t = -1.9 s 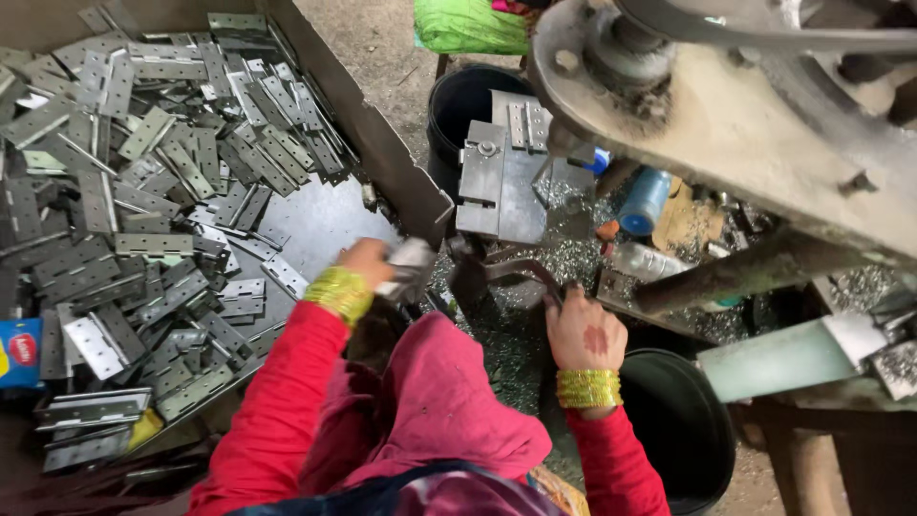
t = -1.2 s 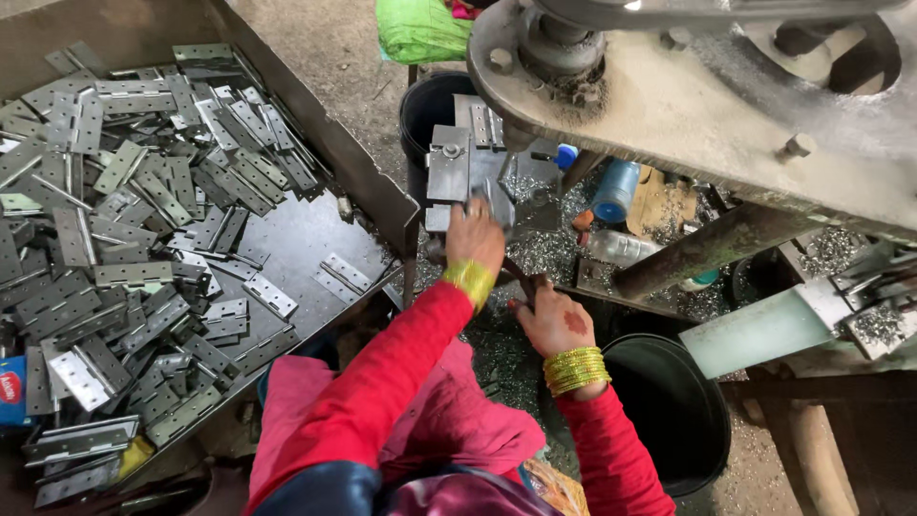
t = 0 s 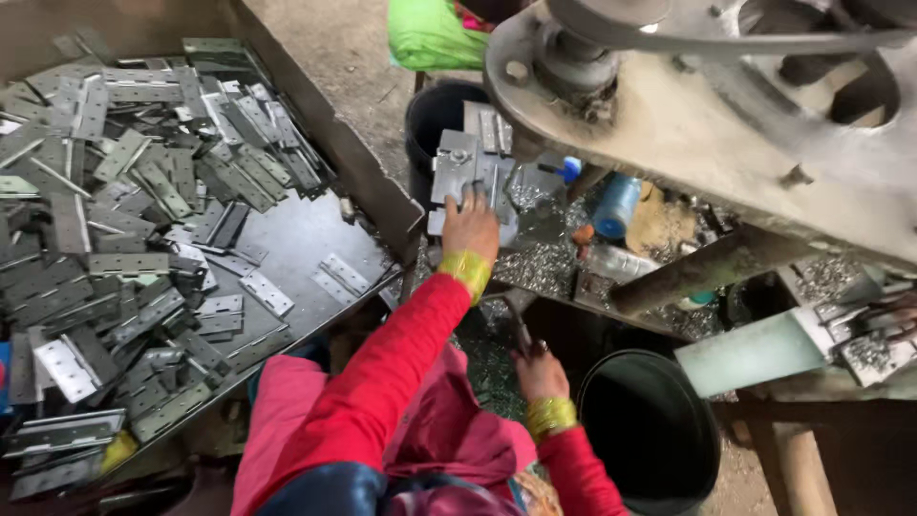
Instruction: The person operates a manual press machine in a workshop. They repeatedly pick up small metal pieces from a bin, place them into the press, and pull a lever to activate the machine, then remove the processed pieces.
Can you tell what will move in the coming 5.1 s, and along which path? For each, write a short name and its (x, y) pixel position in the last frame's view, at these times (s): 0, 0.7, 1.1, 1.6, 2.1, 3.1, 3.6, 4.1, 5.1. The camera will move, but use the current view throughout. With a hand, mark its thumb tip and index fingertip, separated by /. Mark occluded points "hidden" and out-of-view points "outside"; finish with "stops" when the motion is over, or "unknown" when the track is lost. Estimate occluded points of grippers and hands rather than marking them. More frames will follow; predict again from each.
curved metal press lever: (517, 322) (519, 334) (525, 298) (522, 288) (527, 295) (519, 331) (519, 327) (521, 324) (512, 272)
steel hinge: (487, 183) (490, 155) (493, 165) (492, 201) (508, 197) (491, 204) (490, 187) (488, 177) (491, 161)
left hand: (494, 219)/(488, 209) (495, 193)/(489, 183) (488, 213)/(486, 195) (488, 254)/(487, 223) (517, 216)/(510, 215) (493, 231)/(481, 220) (500, 220)/(489, 207) (492, 210)/(488, 196) (345, 271)/(320, 251)
right hand: (516, 349)/(533, 347) (523, 351)/(541, 349) (528, 324)/(551, 314) (526, 319)/(548, 307) (528, 320)/(549, 311) (519, 356)/(539, 352) (520, 351)/(539, 351) (518, 353)/(535, 347) (535, 297)/(559, 300)

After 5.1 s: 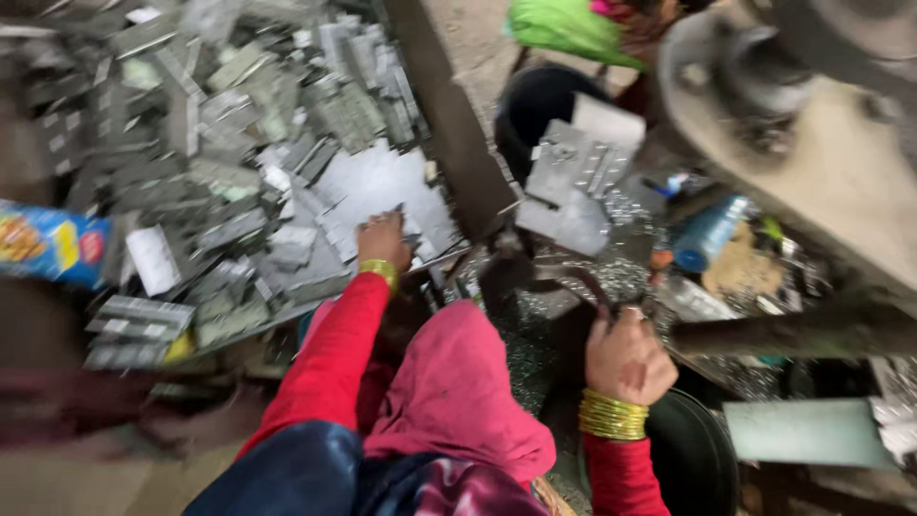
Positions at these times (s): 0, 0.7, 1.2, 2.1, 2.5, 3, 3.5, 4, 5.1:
curved metal press lever: (585, 280) (588, 281) (583, 283) (580, 291) (565, 326) (573, 317) (572, 320) (567, 330) (583, 311)
steel hinge: (599, 168) (599, 168) (599, 168) (599, 168) (599, 168) (614, 142) (619, 132) (622, 117) (620, 113)
steel hinge: (401, 236) (404, 231) (446, 248) (586, 212) (587, 203) (591, 191) (595, 177) (597, 161) (598, 155)
left hand: (410, 232)/(391, 207) (421, 231)/(409, 207) (426, 239)/(425, 232) (570, 236)/(562, 231) (567, 235)/(561, 229) (565, 228)/(563, 222) (579, 206)/(574, 193) (583, 197)/(581, 175) (583, 190)/(581, 173)
right hand: (603, 312)/(626, 321) (596, 310)/(616, 322) (586, 321)/(614, 323) (565, 325)/(594, 321) (557, 355)/(573, 350) (554, 353)/(570, 354) (562, 354)/(582, 357) (564, 359)/(581, 363) (573, 353)/(598, 346)

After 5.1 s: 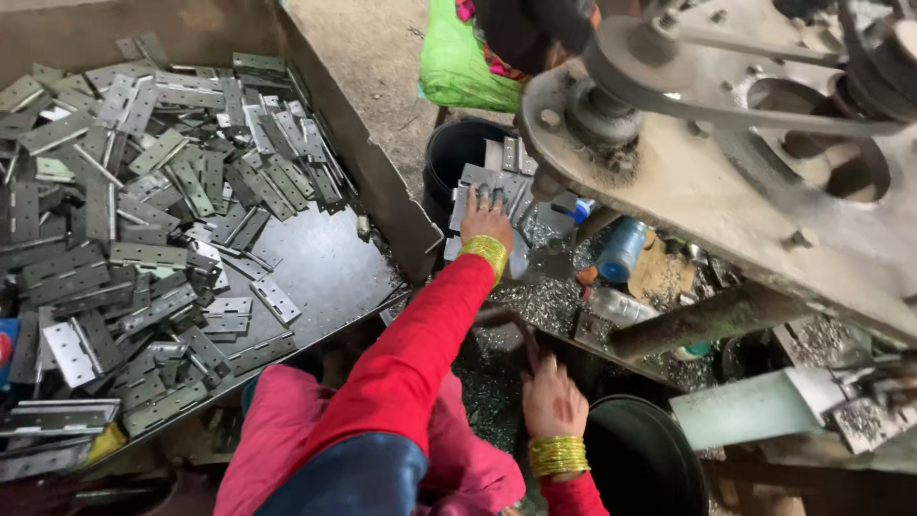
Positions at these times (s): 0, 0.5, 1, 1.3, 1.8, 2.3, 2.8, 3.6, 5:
curved metal press lever: (526, 335) (524, 320) (521, 315) (527, 326) (522, 322) (517, 345) (516, 348) (522, 342) (517, 356)
steel hinge: (507, 192) (510, 192) (507, 248) (531, 218) (505, 249) (502, 237) (501, 230) (503, 227) (504, 199)
left hand: (505, 224)/(502, 210) (499, 223)/(499, 208) (490, 273)/(502, 250) (539, 245)/(538, 229) (503, 271)/(492, 261) (513, 258)/(493, 248) (516, 256)/(499, 243) (506, 261)/(496, 259) (510, 234)/(504, 219)
right hand: (524, 378)/(546, 367) (526, 351)/(547, 338) (525, 348)/(543, 343) (525, 351)/(546, 341) (512, 350)/(540, 344) (511, 379)/(534, 369) (513, 383)/(531, 383) (514, 373)/(532, 376) (519, 380)/(536, 380)

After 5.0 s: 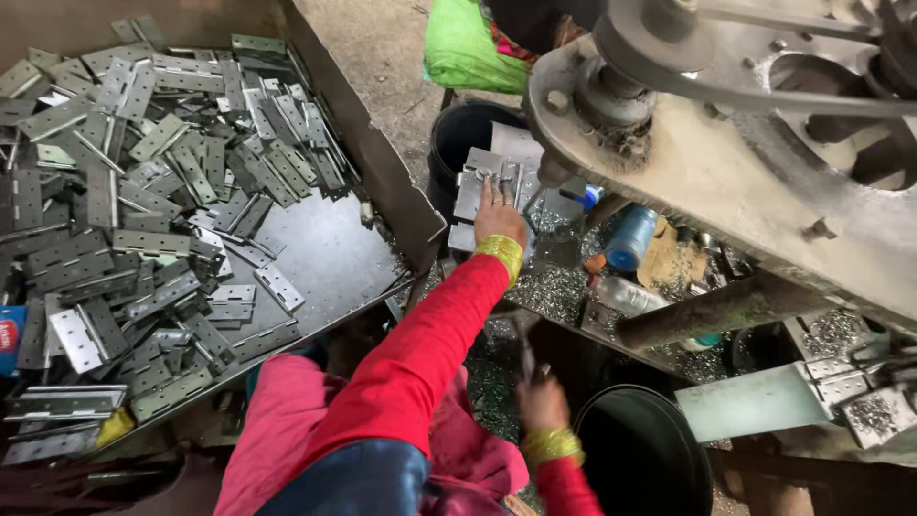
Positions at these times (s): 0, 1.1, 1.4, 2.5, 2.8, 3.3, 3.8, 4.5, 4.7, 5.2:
curved metal press lever: (523, 344) (531, 276) (527, 276) (529, 267) (529, 267) (544, 288) (526, 299) (526, 338) (535, 317) (536, 322)
steel hinge: (510, 185) (518, 180) (518, 180) (518, 180) (518, 180) (518, 180) (518, 180) (518, 180) (518, 180) (528, 156)
steel hinge: (279, 287) (292, 297) (311, 285) (446, 310) (444, 333) (452, 272) (513, 241) (513, 220) (514, 217) (514, 197)
left hand: (516, 220)/(510, 205) (310, 265)/(305, 261) (326, 281)/(317, 273) (441, 322)/(434, 320) (428, 318)/(421, 331) (454, 278)/(440, 272) (508, 277)/(496, 279) (517, 249)/(508, 248) (514, 248)/(509, 246) (514, 230)/(509, 224)
right hand: (525, 367)/(542, 368) (574, 279)/(586, 290) (562, 290)/(573, 287) (464, 314)/(459, 298) (467, 326)/(454, 309) (560, 298)/(567, 277) (544, 331)/(547, 329) (523, 364)/(541, 353) (535, 348)/(554, 347) (530, 358)/(553, 356)

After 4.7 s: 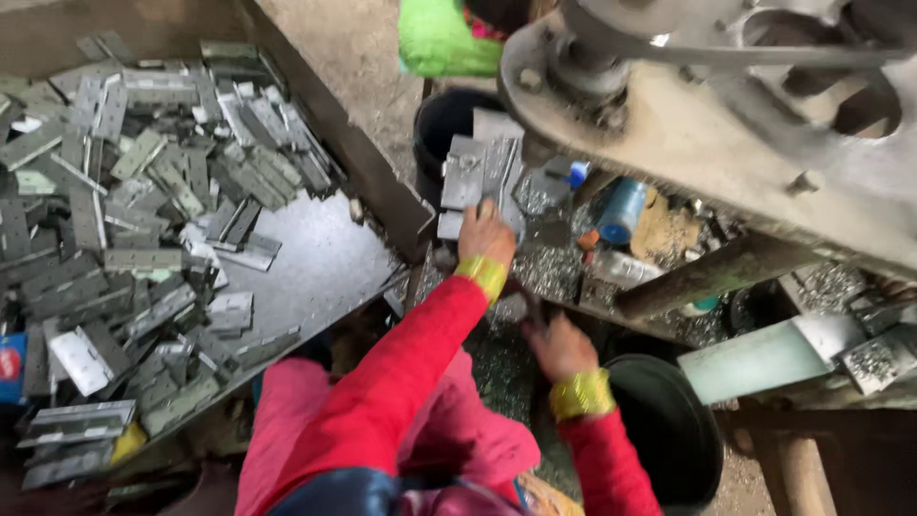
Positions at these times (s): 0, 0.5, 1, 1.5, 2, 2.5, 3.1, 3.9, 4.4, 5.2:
curved metal press lever: (530, 302) (531, 307) (527, 309) (523, 288) (520, 286) (525, 284) (524, 289) (530, 306) (530, 307) (547, 310)
steel hinge: (503, 161) (506, 142) (508, 130) hidden hidden hidden hidden hidden hidden hidden
steel hinge: (499, 205) (497, 185) (499, 167) (501, 173) (498, 212) (513, 197) (501, 205) (498, 183) (498, 172) (500, 166)
left hand: (502, 236)/(496, 234) (500, 218)/(495, 213) (499, 207)/(493, 193) (498, 209)/(493, 187) (501, 250)/(492, 224) (526, 205)/(514, 205) (510, 228)/(501, 229) (509, 211)/(501, 214) (500, 214)/(491, 198) (516, 196)/(496, 176)
right hand: (531, 333)/(551, 331) (528, 344)/(551, 340) (527, 345)/(545, 339) (544, 330)/(552, 314) (542, 326)/(547, 301) (542, 320)/(546, 297) (536, 331)/(545, 313) (527, 348)/(544, 343) (528, 347)/(547, 350) (556, 340)/(574, 338)

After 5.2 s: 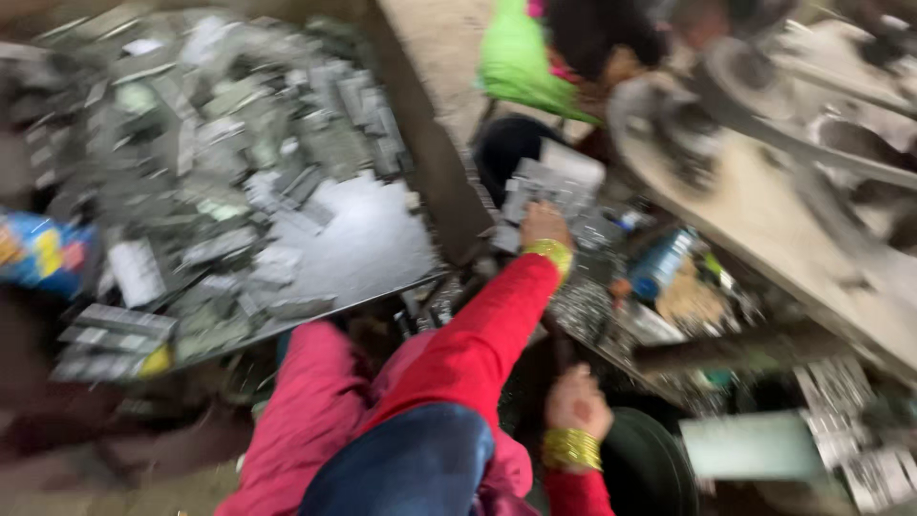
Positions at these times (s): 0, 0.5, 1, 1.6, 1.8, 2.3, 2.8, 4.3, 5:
curved metal press lever: (560, 344) (573, 316) (569, 315) (559, 337) (555, 334) (547, 339) (556, 332) (547, 339) (540, 357)
steel hinge: (562, 198) (566, 199) (566, 199) (566, 199) (566, 199) (566, 199) (566, 199) (582, 180) hidden
steel hinge: (305, 218) (301, 201) (371, 244) (551, 245) (550, 247) (549, 238) (553, 225) (558, 212) (563, 194)
dark steel hinge: (297, 185) (289, 179) (370, 241) (352, 281) stops
left hand: (567, 229)/(552, 206) (327, 205)/(294, 167) (367, 248)/(366, 246) (562, 282)/(555, 261) (548, 274)/(536, 258) (550, 263)/(539, 250) (552, 249)/(543, 235) (550, 235)/(545, 217) (555, 221)/(553, 202)
right hand: (565, 375)/(582, 378) (602, 347)/(611, 365) (586, 358)/(596, 367) (560, 371)/(572, 355) (569, 358)/(581, 342) (557, 384)/(569, 367) (565, 373)/(569, 366) (547, 380)/(566, 376) (532, 387)/(548, 390)

